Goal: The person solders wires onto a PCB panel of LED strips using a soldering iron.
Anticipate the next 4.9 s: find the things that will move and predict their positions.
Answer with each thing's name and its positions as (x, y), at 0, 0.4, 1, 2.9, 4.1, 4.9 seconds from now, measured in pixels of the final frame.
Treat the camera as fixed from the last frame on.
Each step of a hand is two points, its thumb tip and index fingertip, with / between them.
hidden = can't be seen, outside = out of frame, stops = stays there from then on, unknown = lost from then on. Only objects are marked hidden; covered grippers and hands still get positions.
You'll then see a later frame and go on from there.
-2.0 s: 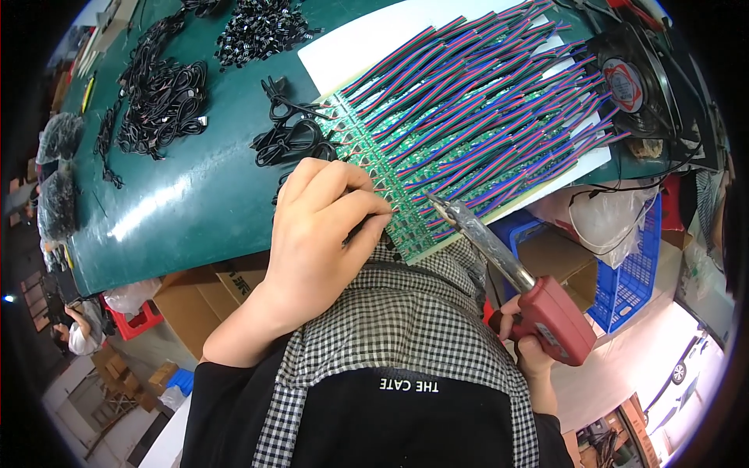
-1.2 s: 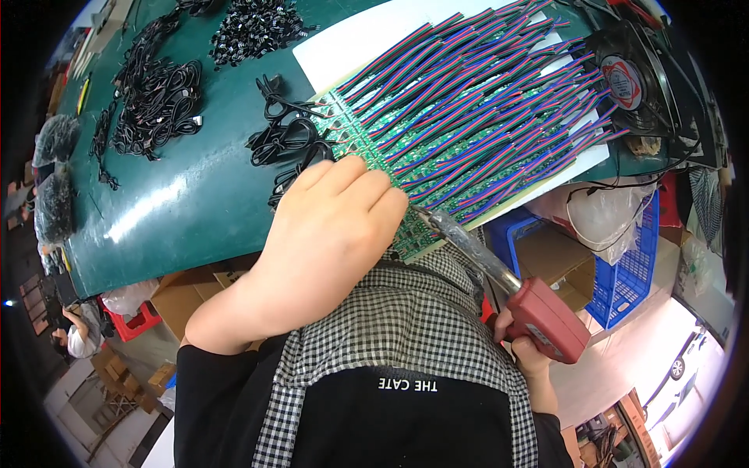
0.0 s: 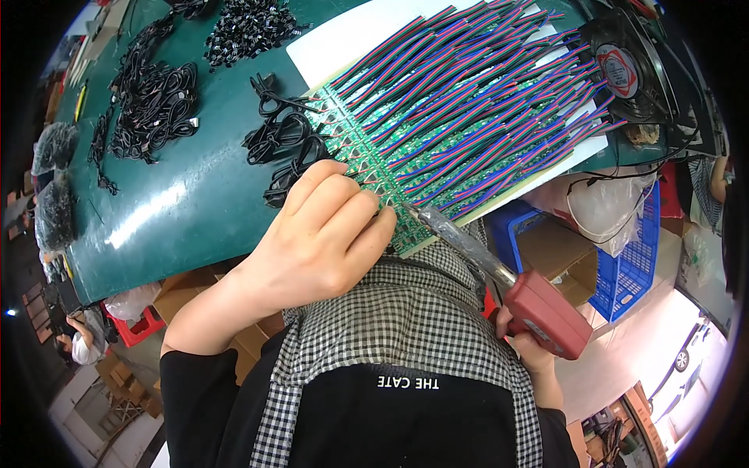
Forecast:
red soldering gun: (540, 304) (531, 307) (575, 285) (529, 233) (538, 223) (540, 224)
right hand: (500, 342)/(513, 278) (491, 344)/(512, 278) (559, 328)/(546, 271) (441, 288)/(468, 235) (463, 278)/(499, 195) (457, 264)/(536, 172)

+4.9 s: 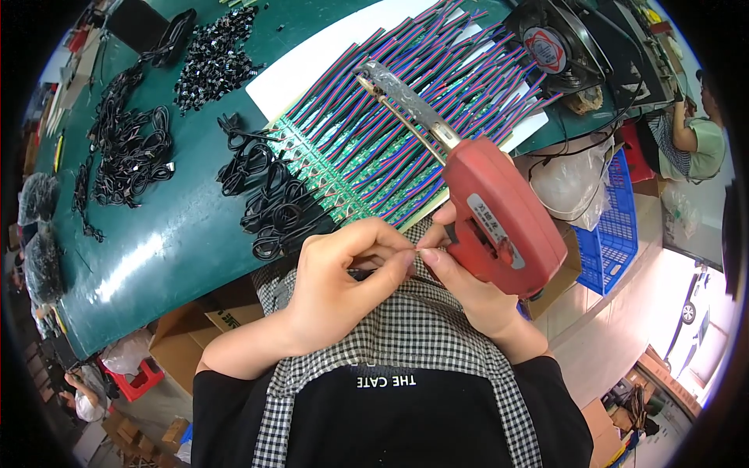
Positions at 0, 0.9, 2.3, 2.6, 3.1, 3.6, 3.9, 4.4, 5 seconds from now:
red soldering gun: (491, 201) (485, 195) (515, 291) (524, 285) (527, 285) (517, 293) (518, 291) (544, 275) (571, 254)
coiled black USB cable: (363, 273) (376, 276) hidden (346, 235) (333, 246) hidden hidden hidden (276, 256)
right hand: (423, 255)/(478, 156) (427, 254)/(434, 208) (480, 334)/(489, 271) (490, 330)/(491, 264) (501, 329)/(490, 266) (487, 334)/(493, 272) (483, 336)/(492, 272) (523, 316)/(501, 286) (554, 293)/(534, 253)

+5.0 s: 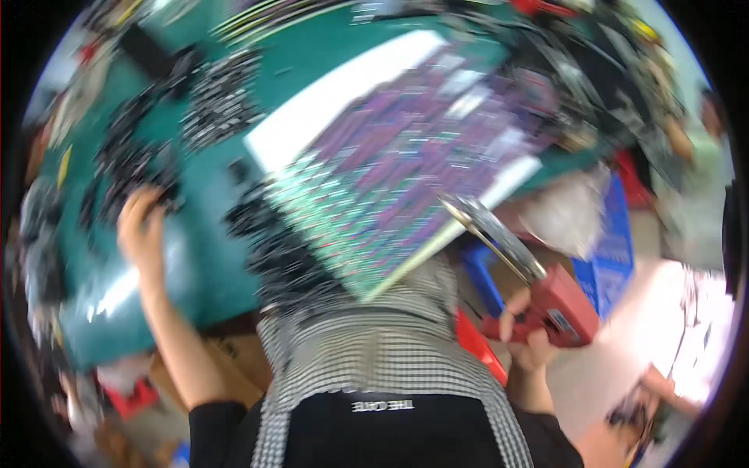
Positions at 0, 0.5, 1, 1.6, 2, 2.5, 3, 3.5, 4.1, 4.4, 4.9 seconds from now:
red soldering gun: (557, 298) (600, 212) (649, 289) (477, 241) (474, 247) (479, 243) (449, 257) (509, 284) (517, 341) (514, 339) (520, 344)
coiled black USB cable: hidden (155, 208) (186, 235) (346, 313) (347, 310) (341, 310) (337, 306) (334, 302) (353, 288) stops
left hand: (160, 205)/(162, 188) (156, 202)/(145, 200) (172, 229)/(178, 209) (375, 314)/(390, 305) (389, 307)/(392, 302) (377, 301)/(372, 290) (372, 322)/(376, 320) (349, 297)/(344, 293) (352, 280)/(345, 277) stops
right hand: (538, 337)/(522, 297) (615, 224)/(606, 200) (636, 289)/(648, 254) (399, 302)/(424, 244) (397, 299)/(414, 256) (405, 293)/(419, 248) (393, 321)/(398, 273) (441, 330)/(450, 286) (475, 376)/(480, 335) (473, 377)/(483, 329) (476, 381)/(487, 334)

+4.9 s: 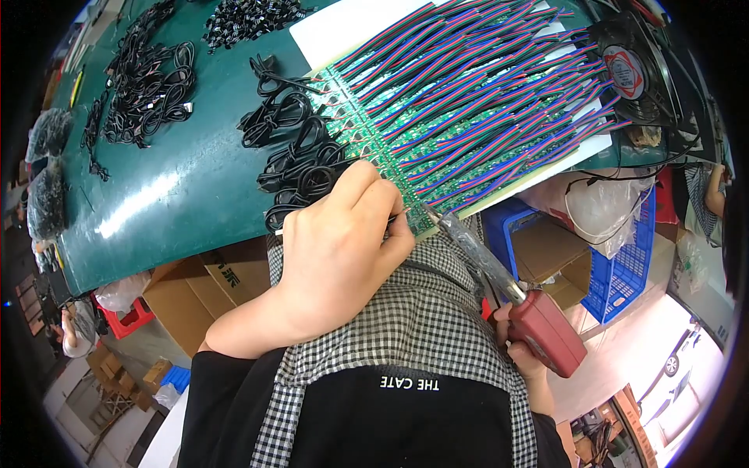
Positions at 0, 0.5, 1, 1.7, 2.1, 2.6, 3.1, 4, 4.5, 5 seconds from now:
red soldering gun: (541, 323) (549, 320) (544, 324) (546, 323) (535, 322) (560, 316) (584, 322) (597, 292) (612, 280) (561, 251)
coiled black USB cable: (390, 228) (373, 228) hidden hidden hidden hidden (278, 218) stops
coiled black USB cable: hidden hidden hidden hidden hidden hidden hidden (180, 115) (147, 111) (467, 266)
left hand: (388, 220)/(385, 213) (384, 222)/(388, 214) (393, 217)/(392, 213) (400, 215)/(390, 212) (398, 217)/(392, 214) (389, 217)/(385, 210) (394, 231)/(397, 220) (160, 106)/(159, 95) (157, 97)/(158, 51) (424, 182)/(461, 111)
right hand: (490, 353)/(509, 303) (510, 355)/(508, 300) (499, 357)/(511, 300) (501, 357)/(511, 301) (493, 355)/(510, 294) (523, 352)/(521, 301) (556, 355)/(562, 301) (572, 322)/(577, 270) (578, 308)/(579, 258) (460, 279)/(503, 233)

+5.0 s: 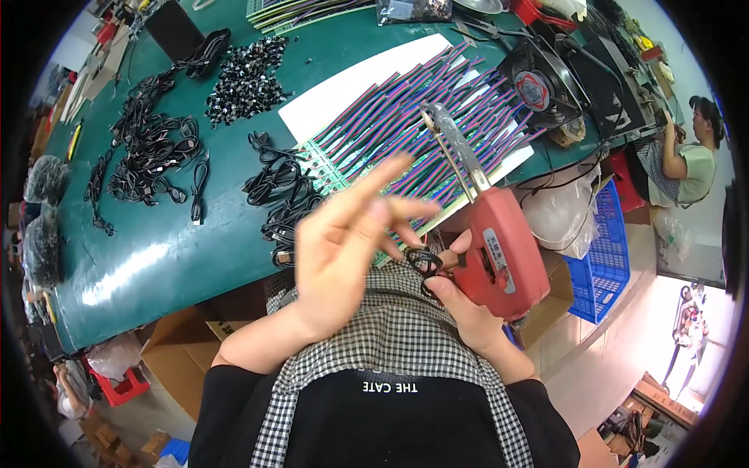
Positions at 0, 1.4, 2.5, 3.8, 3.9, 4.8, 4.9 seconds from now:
red soldering gun: (500, 240) (518, 312) (511, 320) (516, 311) (516, 311) (513, 318) (512, 319)
coiled black USB cable: (424, 262) (367, 263) (363, 263) hidden hidden hidden hidden
left hand: (378, 201)/(396, 158) (366, 256)/(367, 247) (365, 257)/(366, 248) (368, 261)/(373, 251) (368, 261)/(373, 252) (376, 255)/(371, 253) (376, 255)/(371, 253)
right hand: (426, 282)/(451, 240) (492, 346)/(481, 310) (472, 354)/(481, 314) (497, 348)/(484, 297) (496, 349)/(484, 297) (479, 357)/(481, 312) (481, 356)/(481, 311)

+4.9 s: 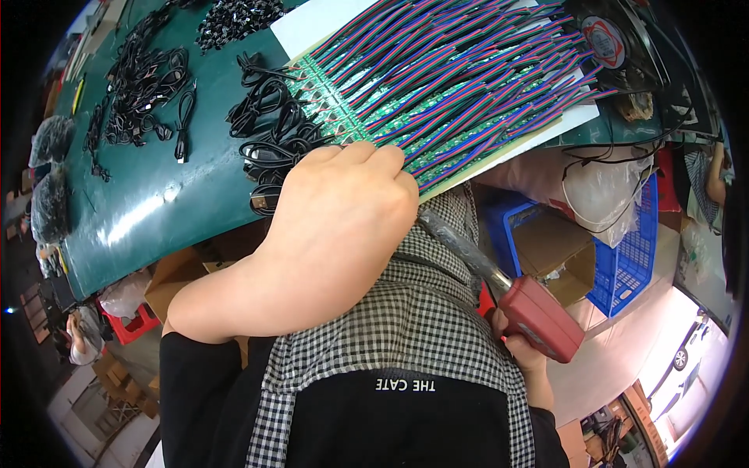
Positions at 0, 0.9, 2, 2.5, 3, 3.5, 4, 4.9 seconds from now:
red soldering gun: (535, 309) (547, 309) (535, 310) (630, 319) (710, 262) outside (467, 0) outside
green PCB panel with ribbon wires: (421, 90) (421, 90) (421, 90) (421, 90) (421, 90) (422, 101) (409, 107) (401, 104)
left hand: (384, 207)/(377, 205) (379, 210)/(378, 204) (371, 210)/(373, 202) (371, 215)/(367, 208) (368, 194)/(365, 179) (285, 129)/(264, 74) (299, 119)/(294, 66) (277, 112)/(255, 60)
right hand: (491, 345)/(502, 289) (515, 349)/(502, 296) (494, 345)/(505, 293) (597, 339)/(608, 277) (691, 260)/(704, 210) outside (498, 6)/outside outside

